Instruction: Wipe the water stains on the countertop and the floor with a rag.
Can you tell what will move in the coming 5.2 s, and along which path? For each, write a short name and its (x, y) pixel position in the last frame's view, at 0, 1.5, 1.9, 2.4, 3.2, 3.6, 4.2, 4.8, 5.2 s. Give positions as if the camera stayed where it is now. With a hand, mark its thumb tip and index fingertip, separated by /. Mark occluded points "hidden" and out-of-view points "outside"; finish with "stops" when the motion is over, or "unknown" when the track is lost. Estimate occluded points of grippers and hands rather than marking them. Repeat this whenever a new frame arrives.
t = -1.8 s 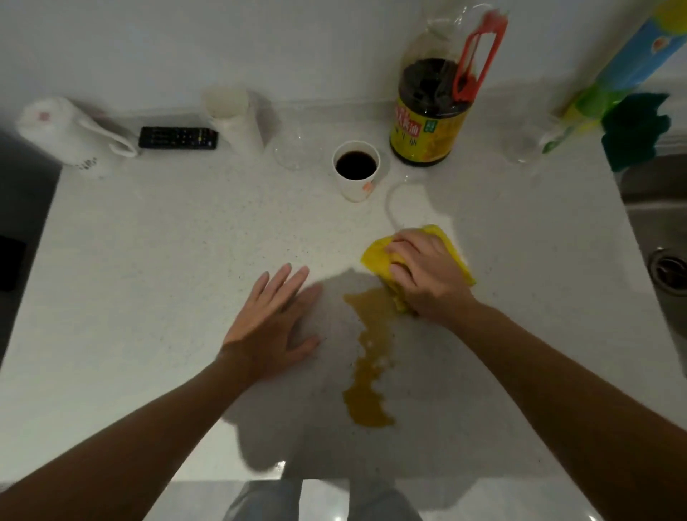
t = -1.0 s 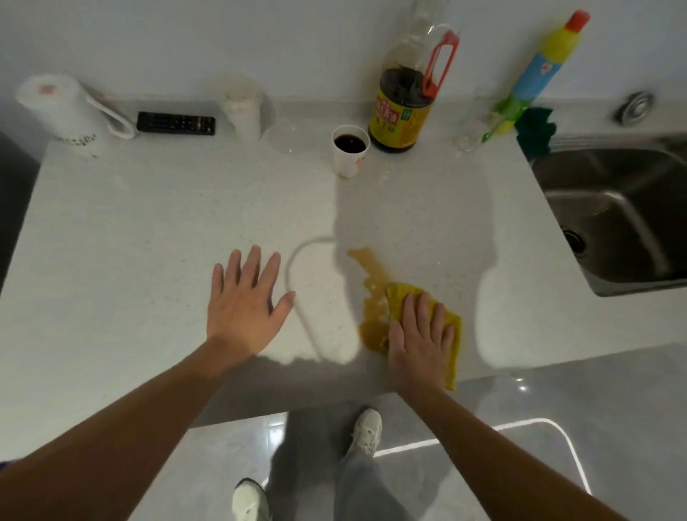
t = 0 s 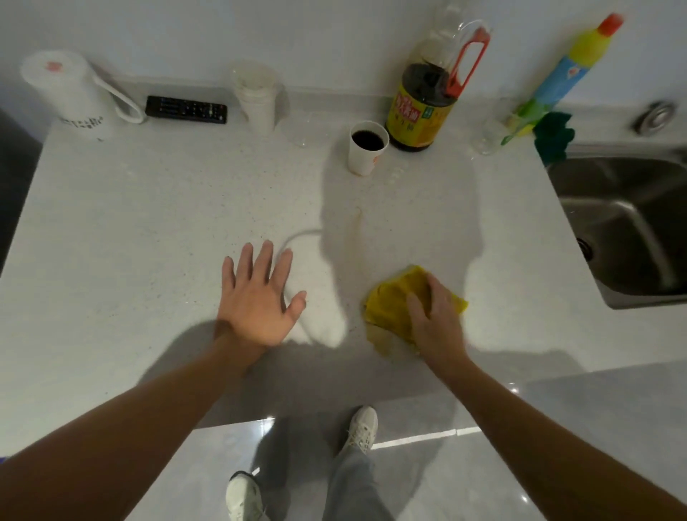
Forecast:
yellow rag: (410, 305) (395, 317) (436, 275) (399, 349) (345, 310) (369, 406) outside outside (146, 477)
left hand: (301, 289)/(283, 249) (299, 290)/(282, 254) (298, 291)/(280, 259) (294, 293)/(282, 255) (279, 288)/(276, 264) (218, 394)/(229, 374) outside outside (60, 507)/(60, 484)
right hand: (411, 295)/(425, 274) (363, 332)/(378, 285) (406, 276)/(436, 252) (367, 363)/(383, 312) (314, 325)/(328, 280) (368, 408)/(376, 415) outside outside (145, 485)/(145, 472)

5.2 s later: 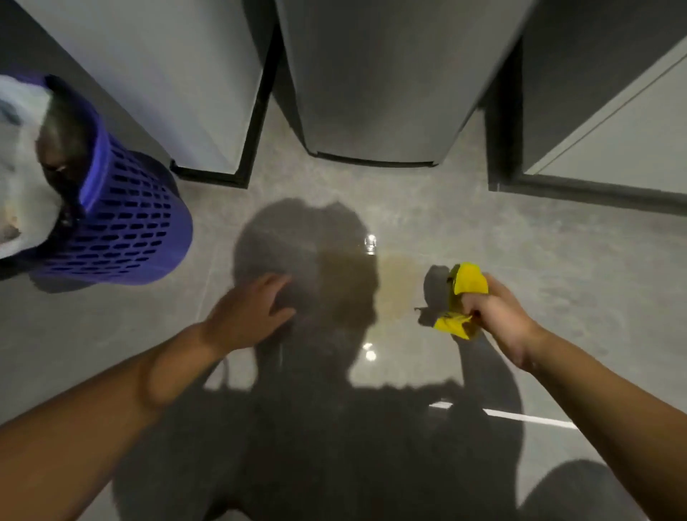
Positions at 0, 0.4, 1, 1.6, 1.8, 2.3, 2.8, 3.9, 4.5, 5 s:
yellow rag: (464, 301) (405, 307) (413, 309) (382, 244) (390, 309) (368, 215) (358, 341) (324, 222) (311, 210) (441, 336)
left hand: (292, 312)/(284, 278) (290, 306)/(283, 268) (288, 305)/(281, 264) (289, 307)/(282, 264) (290, 307)/(282, 264) (290, 305)/(270, 262) (277, 299)/(270, 263) (345, 237)/(330, 201) (338, 236)/(312, 202) (435, 381)/(453, 334)
right hand: (464, 314)/(456, 293) (382, 317)/(403, 279) (393, 318)/(404, 281) (362, 255)/(380, 220) (367, 323)/(388, 286) (344, 225)/(359, 190) (333, 360)/(345, 316) (412, 314)/(451, 273) (464, 304)/(478, 275) (514, 359)/(508, 353)

